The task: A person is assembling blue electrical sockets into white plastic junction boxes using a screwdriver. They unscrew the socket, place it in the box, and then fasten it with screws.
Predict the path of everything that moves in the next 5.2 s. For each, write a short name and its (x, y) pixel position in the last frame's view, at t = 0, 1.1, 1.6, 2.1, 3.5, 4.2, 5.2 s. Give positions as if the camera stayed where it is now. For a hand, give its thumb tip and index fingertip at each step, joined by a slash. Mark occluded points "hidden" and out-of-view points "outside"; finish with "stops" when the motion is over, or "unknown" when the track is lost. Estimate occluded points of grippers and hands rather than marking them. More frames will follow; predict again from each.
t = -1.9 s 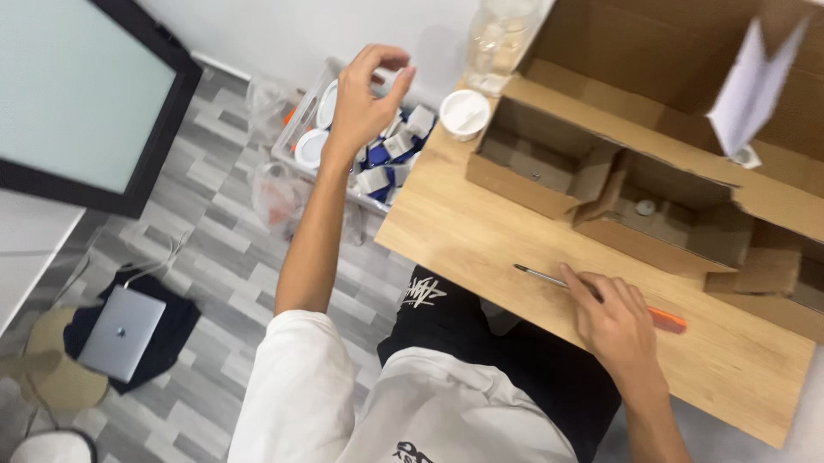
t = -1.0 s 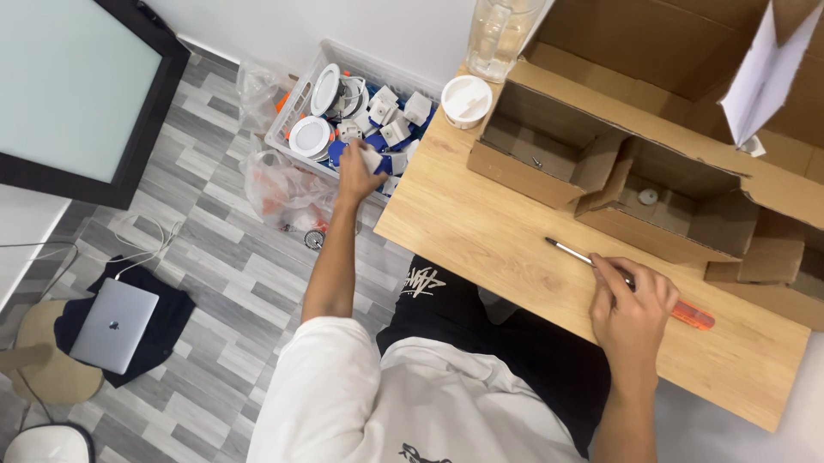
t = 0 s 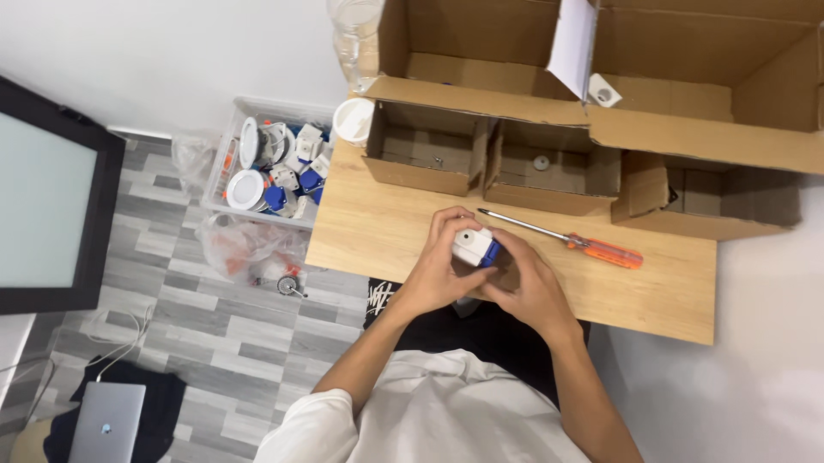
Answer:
small round white cap: (465, 238) (474, 246) stops
left hand: (495, 274)/(479, 227) (482, 254)/(483, 241) (486, 265)/(489, 237) (488, 267)/(464, 249) (479, 251)/(475, 237) (479, 256)/(486, 243) (482, 257)/(486, 244)

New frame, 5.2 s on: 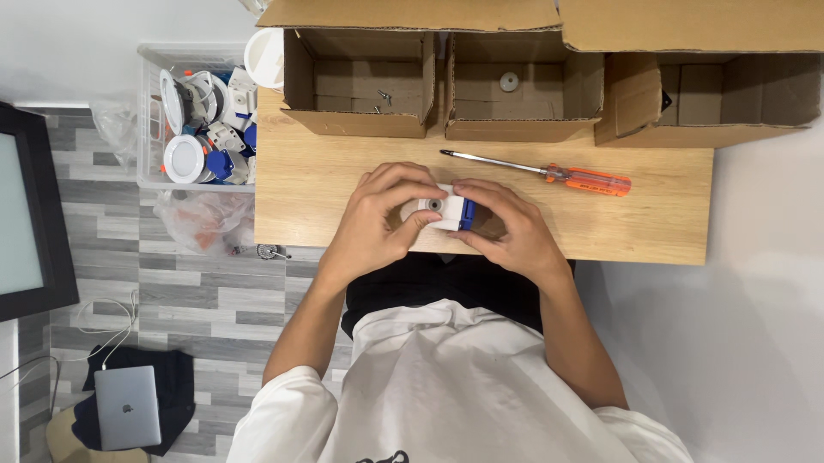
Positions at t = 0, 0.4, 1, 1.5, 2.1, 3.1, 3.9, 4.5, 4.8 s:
orange-handled screwdriver: (539, 170) (539, 170) (539, 170) (539, 170) (539, 170) (539, 170) (604, 204) (579, 214) (577, 215)
blue socket in white junction box: (448, 210) (446, 211) (448, 212) (447, 212) (448, 212) (454, 211) (444, 191) stops
small round white cap: (435, 205) (435, 205) (443, 203) (446, 190) (454, 150) hidden hidden hidden hidden
left hand: (443, 214)/(446, 198) (449, 217)/(441, 196) (448, 215)/(447, 198) (453, 207)/(447, 192) (481, 166)/(467, 136) (482, 219)/(480, 188) (471, 219)/(457, 181) stops
right hand: (453, 234)/(455, 188) (454, 233)/(455, 189) (455, 234)/(457, 188) (452, 236)/(456, 188) (454, 235)/(455, 188) (516, 227)/(534, 192) (669, 215)/(673, 209) (638, 219)/(645, 216) (635, 218)/(641, 217)

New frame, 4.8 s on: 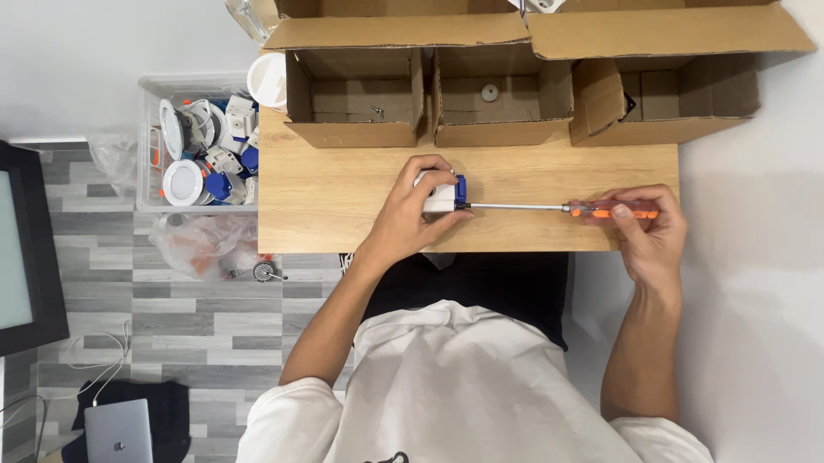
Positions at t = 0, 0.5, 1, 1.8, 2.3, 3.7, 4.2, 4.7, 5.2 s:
right hand: (616, 205)/(621, 204) (602, 209)/(599, 206) (595, 233)/(608, 209) (586, 230)/(612, 168) (604, 228)/(618, 215) (609, 229)/(616, 220) (609, 221)/(606, 219) (622, 223)/(598, 215) (612, 241)/(621, 244)

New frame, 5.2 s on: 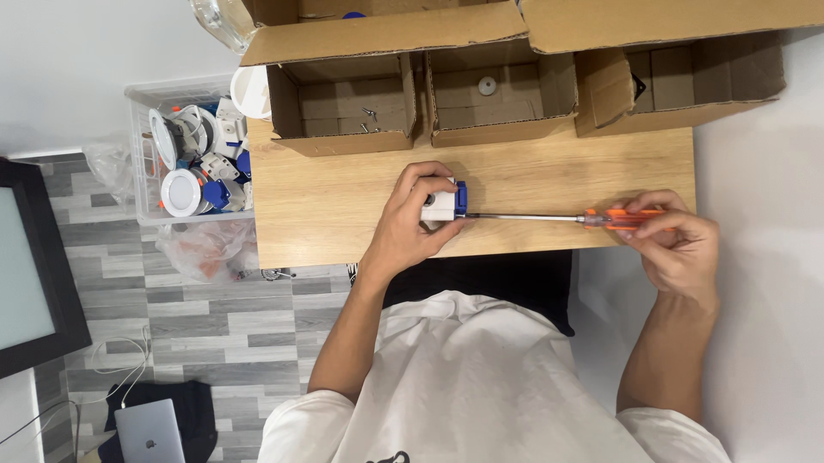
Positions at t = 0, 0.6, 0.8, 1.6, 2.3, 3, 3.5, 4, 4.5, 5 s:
orange-handled screwdriver: (575, 219) (590, 219) (592, 207) (611, 208) (593, 212) (578, 215) (571, 218) stops
small metal screw: (467, 216) (479, 219) hidden hidden (307, 130) stops
left hand: (469, 220)/(455, 190) (474, 219)/(479, 218) (446, 191)/(448, 191) (452, 203)/(449, 166) (476, 226)/(466, 187) stops
right hand: (625, 235)/(635, 238) (636, 235)/(658, 238) (638, 232)/(663, 233) (672, 231)/(687, 217) (669, 218)/(664, 212) (647, 214)/(644, 210) (619, 226)/(619, 215) (611, 235)/(621, 200) (623, 224)/(629, 215) (620, 209)/(615, 217)

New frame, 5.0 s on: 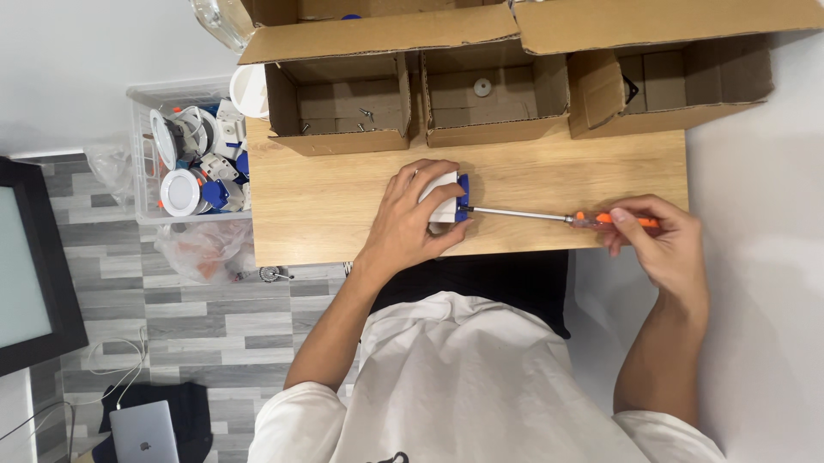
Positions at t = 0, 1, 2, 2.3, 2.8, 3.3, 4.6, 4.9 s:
orange-handled screwdriver: (566, 219) (568, 217) (567, 221) (567, 222) (568, 223) (569, 222) (585, 225) (589, 224)
left hand: (471, 218)/(461, 192) (470, 219)/(460, 193) (468, 217)/(461, 192) (468, 218)/(460, 192) (468, 218)/(458, 194) (467, 220)/(460, 192) (405, 149)/(398, 145) (409, 157)/(410, 142)
right hand: (614, 210)/(609, 218) (611, 229)/(623, 216) (622, 215)/(608, 218) (610, 234)/(617, 221) (619, 224)/(611, 218) (624, 227)/(615, 206) (639, 243)/(648, 235) (645, 242)/(653, 235)

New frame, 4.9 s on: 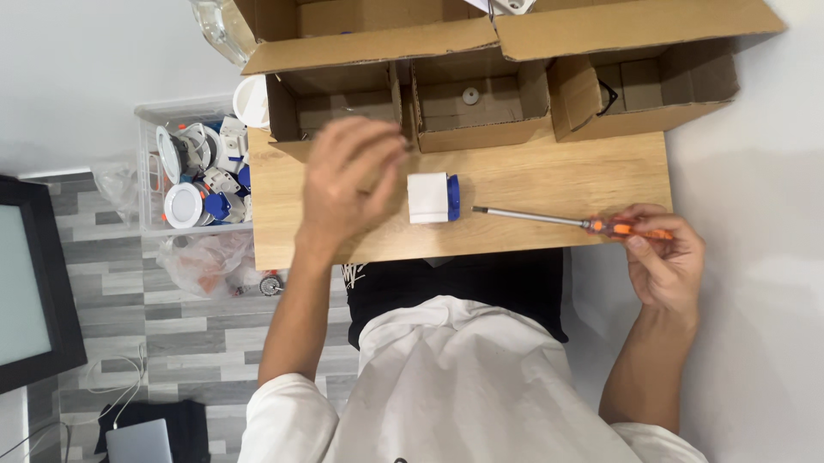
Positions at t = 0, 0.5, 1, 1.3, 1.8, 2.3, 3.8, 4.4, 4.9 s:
orange-handled screwdriver: (577, 223) (573, 222) (574, 234) (567, 224) (561, 213) stops
left hand: (403, 158)/(403, 144) (463, 228)/(451, 176) (469, 231)/(456, 208) (465, 218)/(454, 194) (462, 208)/(456, 188) stops
right hand: (631, 238)/(638, 231) (619, 251)/(632, 241) (635, 253)/(638, 244) (628, 237)/(629, 230) (623, 218)/(620, 213) (625, 216)/(621, 212) (626, 215)/(619, 212) (638, 205)/(625, 212) (635, 204)/(622, 212)

